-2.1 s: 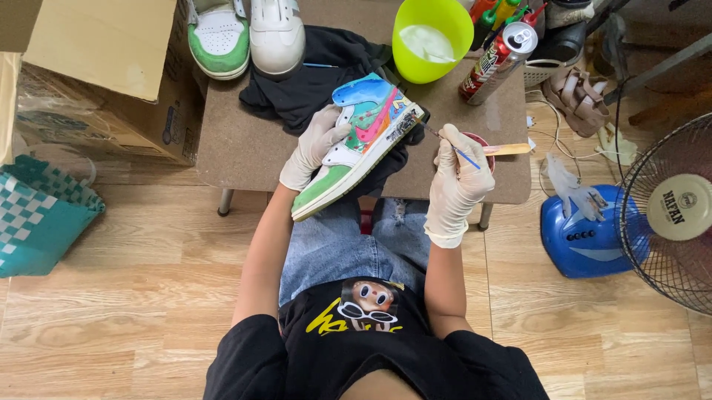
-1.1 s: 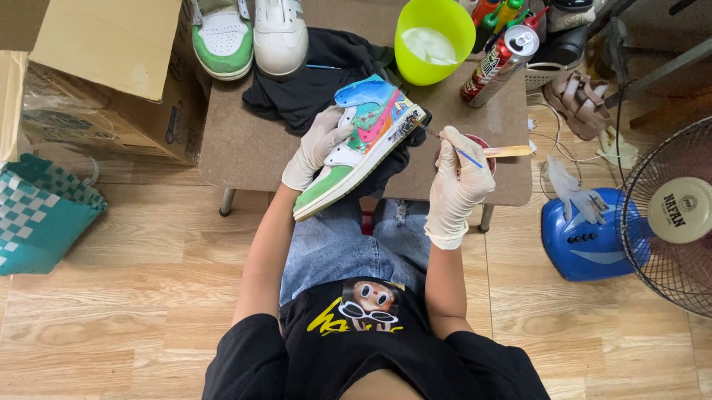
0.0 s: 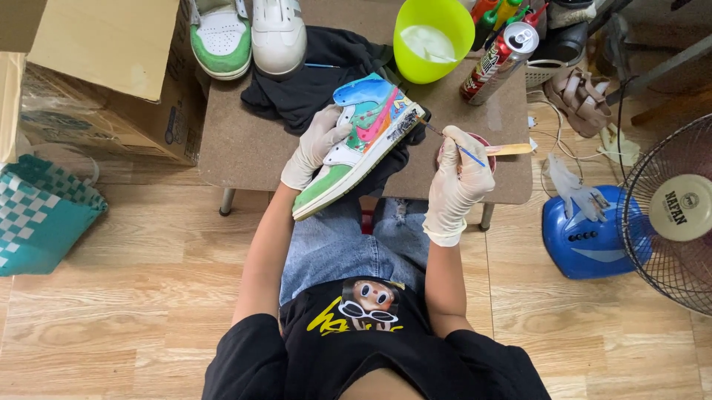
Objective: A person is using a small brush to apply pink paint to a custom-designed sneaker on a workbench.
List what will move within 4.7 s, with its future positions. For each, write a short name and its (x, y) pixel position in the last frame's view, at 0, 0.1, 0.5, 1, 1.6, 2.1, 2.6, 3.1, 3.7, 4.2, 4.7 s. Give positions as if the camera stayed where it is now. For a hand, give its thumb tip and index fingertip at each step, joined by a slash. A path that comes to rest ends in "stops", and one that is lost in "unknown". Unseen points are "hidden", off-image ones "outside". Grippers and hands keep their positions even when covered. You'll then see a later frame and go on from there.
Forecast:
right hand: (449, 134)/(448, 129) (448, 133)/(446, 130) (446, 135)/(444, 133) (450, 135)/(447, 134) (444, 139)/(437, 137) (459, 135)/(447, 131) (454, 135)/(442, 132) (460, 137)/(447, 133) (447, 140)/(434, 139) (447, 140)/(434, 140) (446, 144)/(433, 145)

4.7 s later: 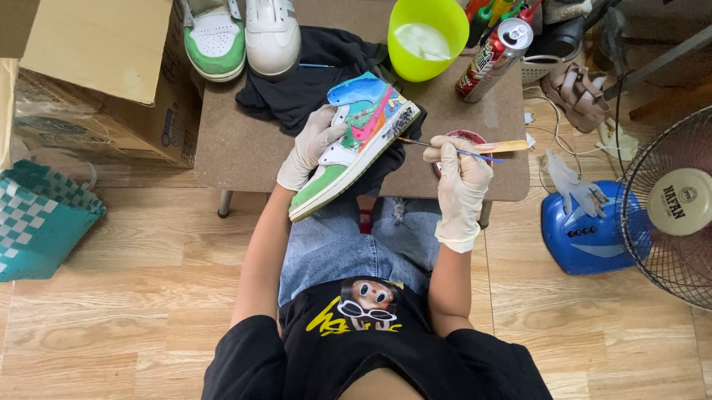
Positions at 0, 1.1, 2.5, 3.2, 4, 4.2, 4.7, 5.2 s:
thin blue-handled paintbrush: (449, 150) (453, 149) (521, 161) (489, 161) (494, 156) (493, 155) (489, 155) (487, 155)
right hand: (443, 143)/(430, 144) (448, 142)/(435, 142) (528, 155)/(511, 163) (497, 154)/(483, 162) (501, 144)/(484, 160) (499, 144)/(483, 160) (496, 145)/(483, 161) (492, 144)/(481, 159)

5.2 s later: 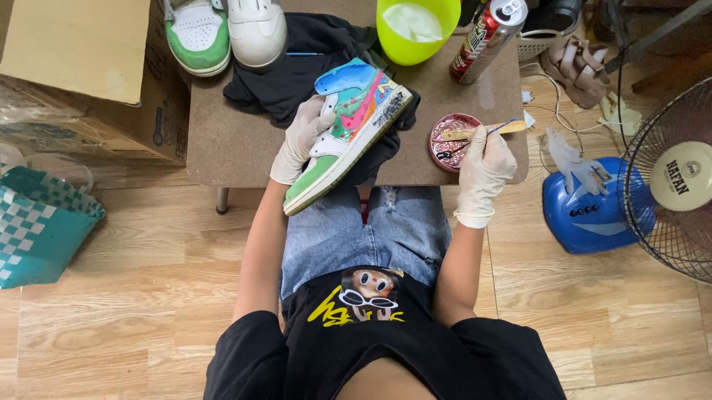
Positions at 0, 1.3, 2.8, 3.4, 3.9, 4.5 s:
thin blue-handled paintbrush: (481, 137) (480, 138) (516, 146) (473, 137) (445, 140) (437, 139)
right hand: (485, 125)/(474, 141) (485, 128)/(475, 144) (529, 137)/(509, 141) (474, 131)/(457, 126) (437, 135)/(423, 131) (430, 134)/(417, 128)

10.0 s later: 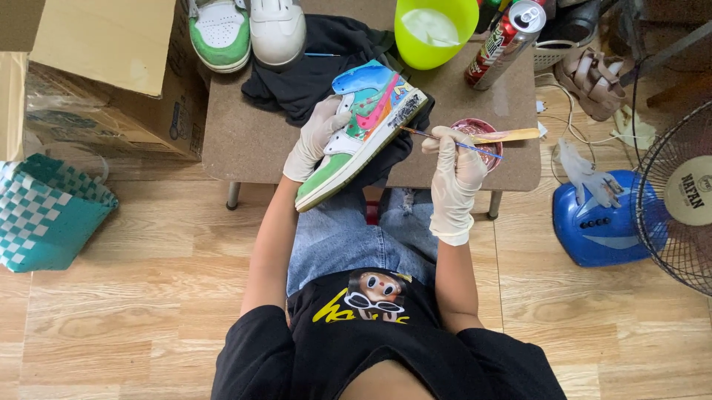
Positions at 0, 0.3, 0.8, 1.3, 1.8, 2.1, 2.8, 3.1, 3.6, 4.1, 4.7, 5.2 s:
right hand: (447, 136)/(435, 131) (444, 131)/(433, 128) (440, 127)/(428, 127) (437, 124)/(424, 124) (441, 126)/(429, 125) (444, 124)/(432, 122) (450, 130)/(436, 126) (442, 129)/(430, 127) stops

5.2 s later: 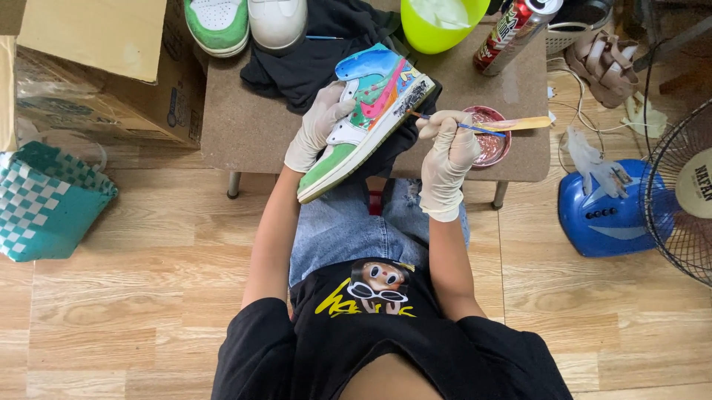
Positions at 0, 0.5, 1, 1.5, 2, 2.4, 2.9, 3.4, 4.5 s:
thin blue-handled paintbrush: (457, 124) (466, 122) (472, 120) (475, 115) (477, 118) (474, 119) (480, 117) (479, 116) (464, 121)
right hand: (450, 114)/(430, 121) (463, 112)/(440, 121) (473, 113)/(452, 119) (475, 108)/(458, 108) (474, 107)/(460, 109) (470, 108)/(451, 108) (480, 108)/(459, 108) (482, 107)/(461, 107) (460, 113)/(441, 116)

